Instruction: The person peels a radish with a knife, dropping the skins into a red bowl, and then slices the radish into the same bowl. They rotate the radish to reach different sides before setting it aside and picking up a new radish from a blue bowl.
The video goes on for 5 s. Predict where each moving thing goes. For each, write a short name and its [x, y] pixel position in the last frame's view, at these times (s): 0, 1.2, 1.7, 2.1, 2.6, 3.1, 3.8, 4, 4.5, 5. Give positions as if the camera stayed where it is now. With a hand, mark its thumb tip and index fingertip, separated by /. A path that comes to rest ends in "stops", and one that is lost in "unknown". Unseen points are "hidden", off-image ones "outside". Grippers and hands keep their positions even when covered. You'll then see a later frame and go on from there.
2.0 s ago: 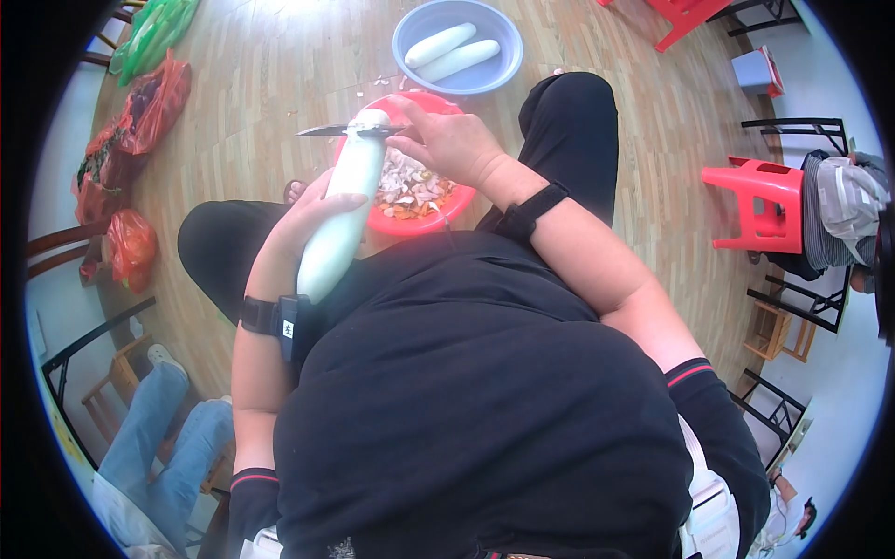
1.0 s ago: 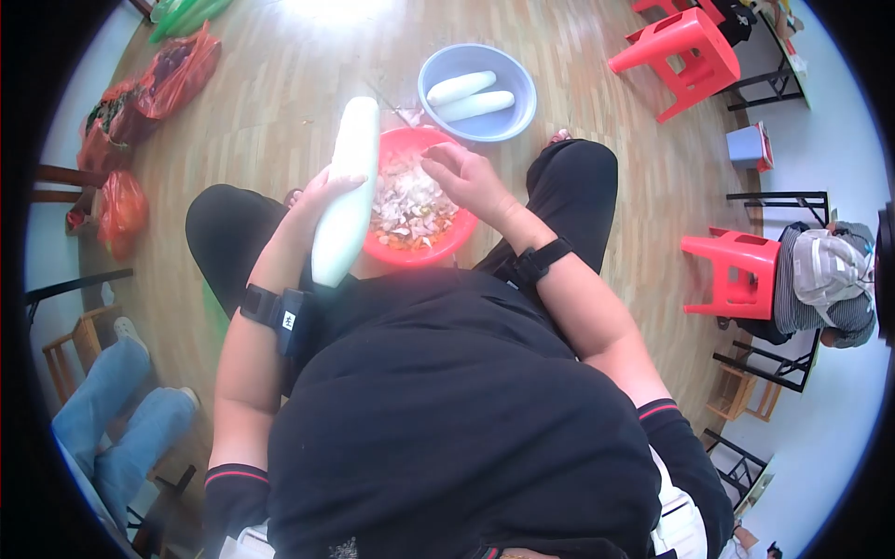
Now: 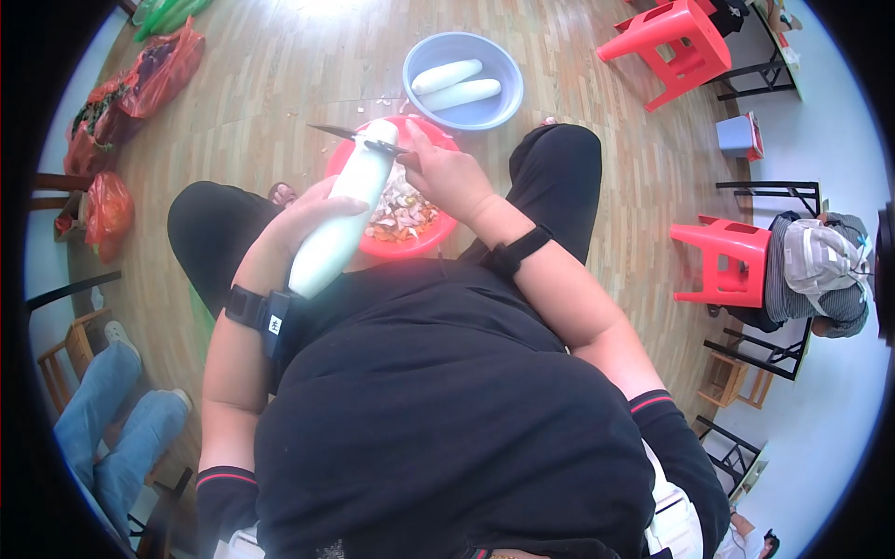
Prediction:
paring knife: [368, 140] [382, 135] [374, 141] [397, 119] [343, 175] [371, 140] [362, 147] [392, 119] [350, 161] [374, 134]
right hand: [407, 175]/[408, 128] [413, 165]/[418, 119] [410, 170]/[415, 120] [430, 158]/[445, 117] [391, 195]/[383, 149] [405, 167]/[416, 120] [396, 175]/[401, 124] [426, 156]/[439, 109] [394, 185]/[391, 130] [414, 169]/[425, 120]

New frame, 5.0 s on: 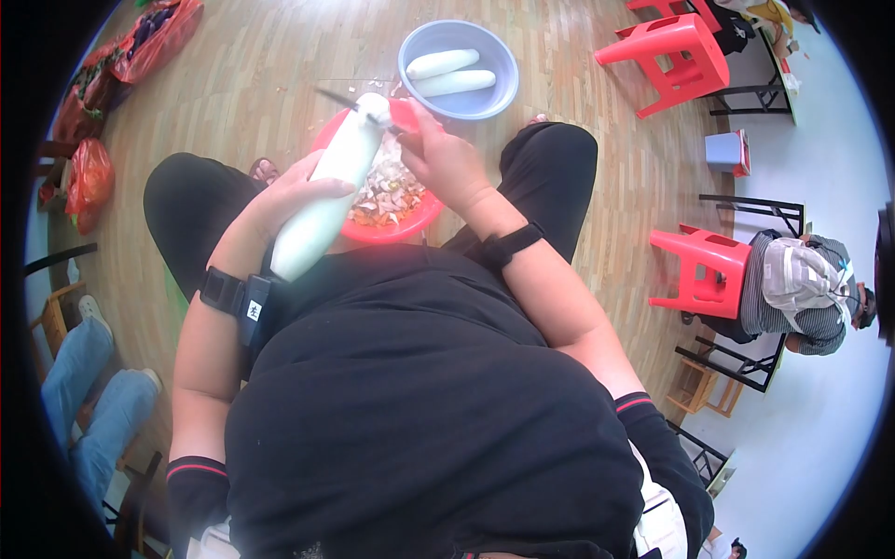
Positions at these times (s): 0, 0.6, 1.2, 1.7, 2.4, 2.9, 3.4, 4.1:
paring knife: [368, 113] [341, 146] [354, 132] [357, 128] [340, 148] [332, 154] [362, 121] [346, 139]
right hand: [405, 152]/[422, 103] [380, 169]/[387, 122] [396, 160]/[403, 108] [396, 156]/[405, 108] [384, 168]/[390, 118] [379, 176]/[381, 121] [401, 155]/[413, 105] [386, 162]/[397, 112]

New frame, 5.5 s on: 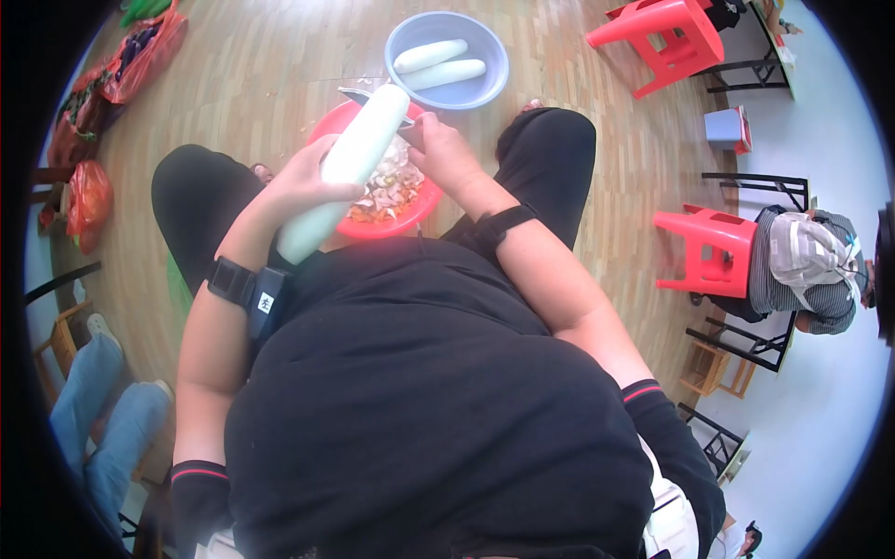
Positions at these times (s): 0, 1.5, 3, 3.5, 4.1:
large white radish: [344, 172] [314, 112] [350, 163] [358, 170] [358, 173]
paring knife: [386, 110] [433, 107] [426, 80] [391, 123] [382, 125]
left hand: [359, 189]/[354, 145] [318, 109]/[333, 99] [378, 171]/[362, 135] [375, 191]/[367, 147] [371, 195]/[365, 155]
right hand: [410, 150]/[422, 126] [453, 146]/[448, 148] [449, 124]/[457, 117] [424, 149]/[429, 141] [420, 151]/[428, 144]

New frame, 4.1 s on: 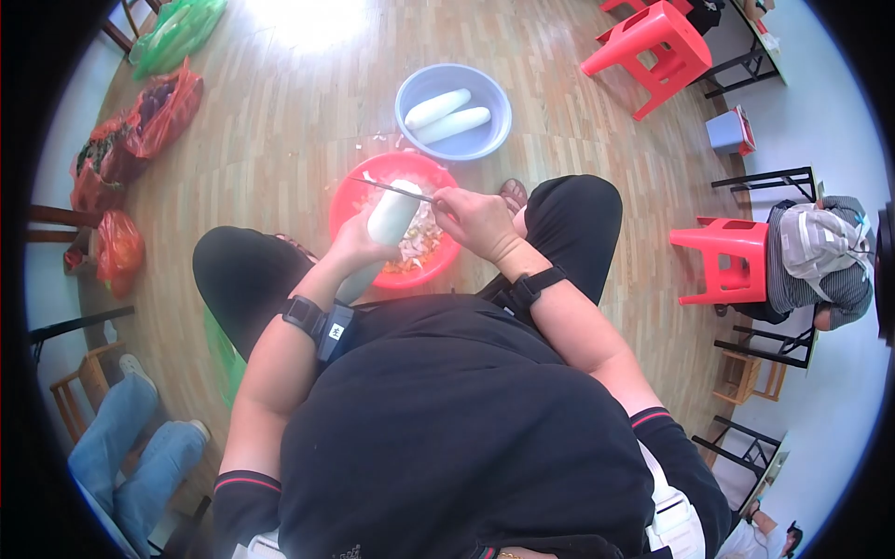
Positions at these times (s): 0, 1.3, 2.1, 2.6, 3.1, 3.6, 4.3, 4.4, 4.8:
paring knife: [400, 191] [390, 199] [390, 212] [415, 185] [399, 203] [393, 210] [387, 209] stops

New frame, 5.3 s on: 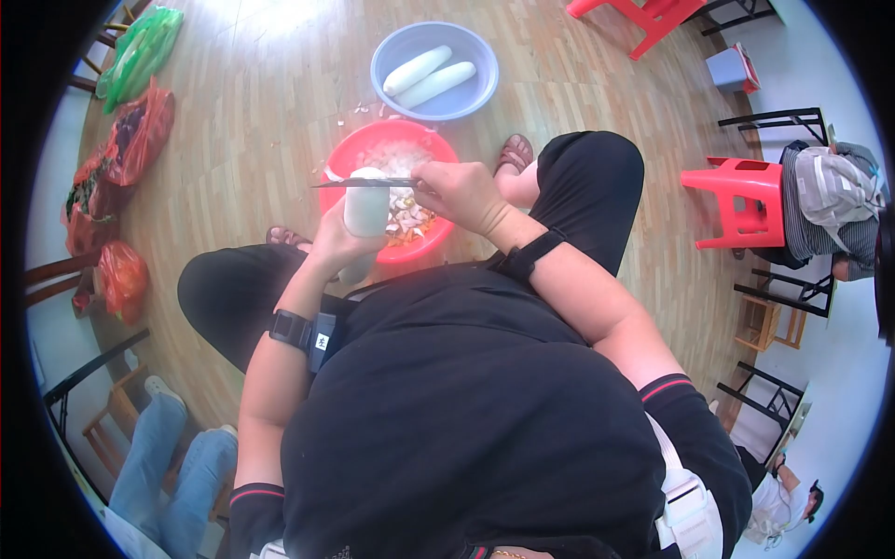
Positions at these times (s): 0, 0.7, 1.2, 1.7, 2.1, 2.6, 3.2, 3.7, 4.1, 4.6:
paring knife: [372, 182] [374, 178] [386, 175] [368, 217] [368, 222] [372, 209] [374, 199] [380, 182] [369, 199] [387, 176]
left hand: [384, 237]/[376, 204] [386, 243]/[378, 209] [387, 246]/[380, 207] [381, 251]/[378, 217] [383, 253]/[383, 211] [379, 255]/[377, 220] [380, 256]/[381, 217] [380, 252]/[380, 212] stops
right hand: [418, 193]/[418, 179] [417, 190]/[421, 178] [426, 194]/[430, 185] [412, 210]/[419, 198] [413, 213]/[418, 200] [416, 207]/[419, 192] [416, 200]/[418, 189] [420, 189]/[427, 181] [414, 200]/[412, 192] [420, 188]/[429, 183]

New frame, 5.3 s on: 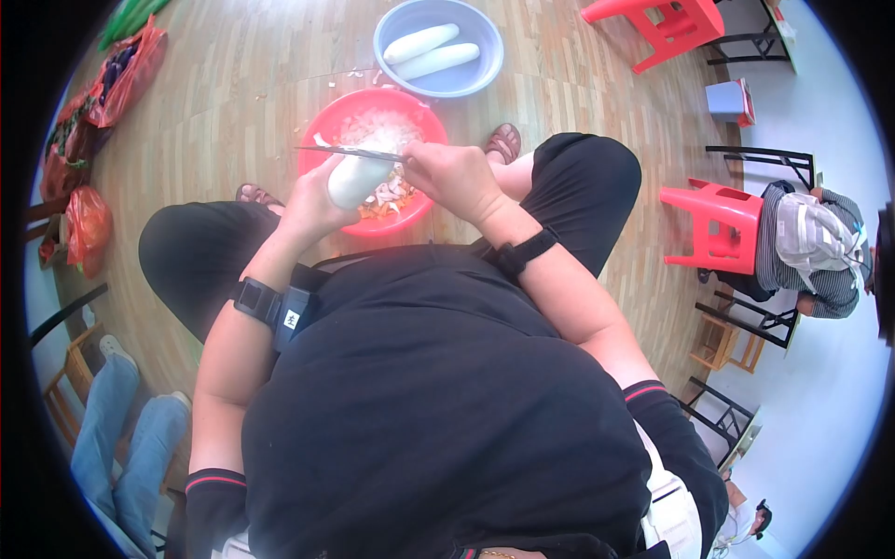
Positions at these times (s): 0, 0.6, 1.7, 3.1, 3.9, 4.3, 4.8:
large white radish: [351, 187] [353, 186] [351, 188] [357, 194] [306, 162] [311, 117] [389, 92]
paring knife: [361, 152] [378, 145] [366, 153] [389, 136] [420, 135] [429, 110] [502, 82]
left hand: [356, 210]/[355, 163] [358, 207]/[350, 168] [363, 209]/[359, 168] [368, 216]/[366, 169] [337, 163]/[322, 140] [266, 103]/[279, 83] [294, 95]/[372, 44]
right hand: [406, 170]/[411, 161] [415, 166]/[424, 162] [411, 170]/[415, 162] [418, 163]/[426, 160] [423, 158]/[426, 122] [423, 129]/[410, 132] [491, 87]/[468, 95]

